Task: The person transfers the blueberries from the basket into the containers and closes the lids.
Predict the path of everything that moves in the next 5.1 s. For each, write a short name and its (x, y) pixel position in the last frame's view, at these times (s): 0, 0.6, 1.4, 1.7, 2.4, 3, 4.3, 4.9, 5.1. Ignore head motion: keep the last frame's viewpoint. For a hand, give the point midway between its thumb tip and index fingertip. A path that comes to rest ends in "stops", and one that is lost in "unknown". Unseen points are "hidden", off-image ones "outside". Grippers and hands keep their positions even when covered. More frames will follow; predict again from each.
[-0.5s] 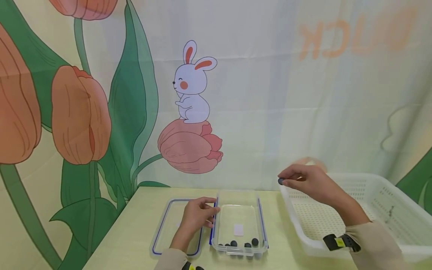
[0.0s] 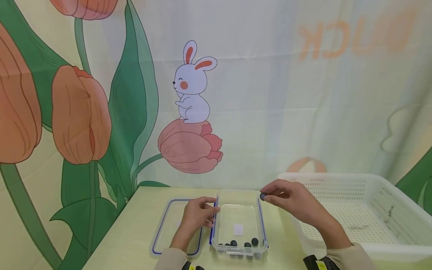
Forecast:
dark blueberry: (263, 197) (243, 219) (242, 236) (241, 227) (241, 207) stops
clear plastic lid with blue rim: (180, 226) (180, 226) (180, 226) (180, 226) (180, 226) (182, 225) (170, 212) (196, 195) (205, 189)
left hand: (218, 199) (218, 199) (218, 199) (214, 195) (183, 193) (168, 208) (154, 196) (176, 185) (185, 181)
right hand: (259, 192) (240, 213) (238, 228) (236, 222) (199, 209) (190, 218) (193, 202) (226, 183) (232, 182)

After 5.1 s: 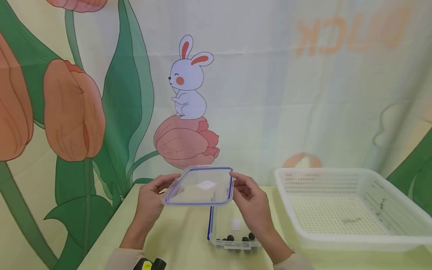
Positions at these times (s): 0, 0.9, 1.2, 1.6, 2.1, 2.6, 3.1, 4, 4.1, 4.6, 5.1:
clear plastic lid with blue rim: (202, 185) (228, 180) (231, 189) (235, 202) (236, 208) (230, 211) stops
left hand: (182, 178) (204, 172) (208, 179) (214, 191) (215, 197) (211, 198) stops
right hand: (229, 178) (249, 172) (250, 178) (252, 190) (253, 200) (248, 199) stops

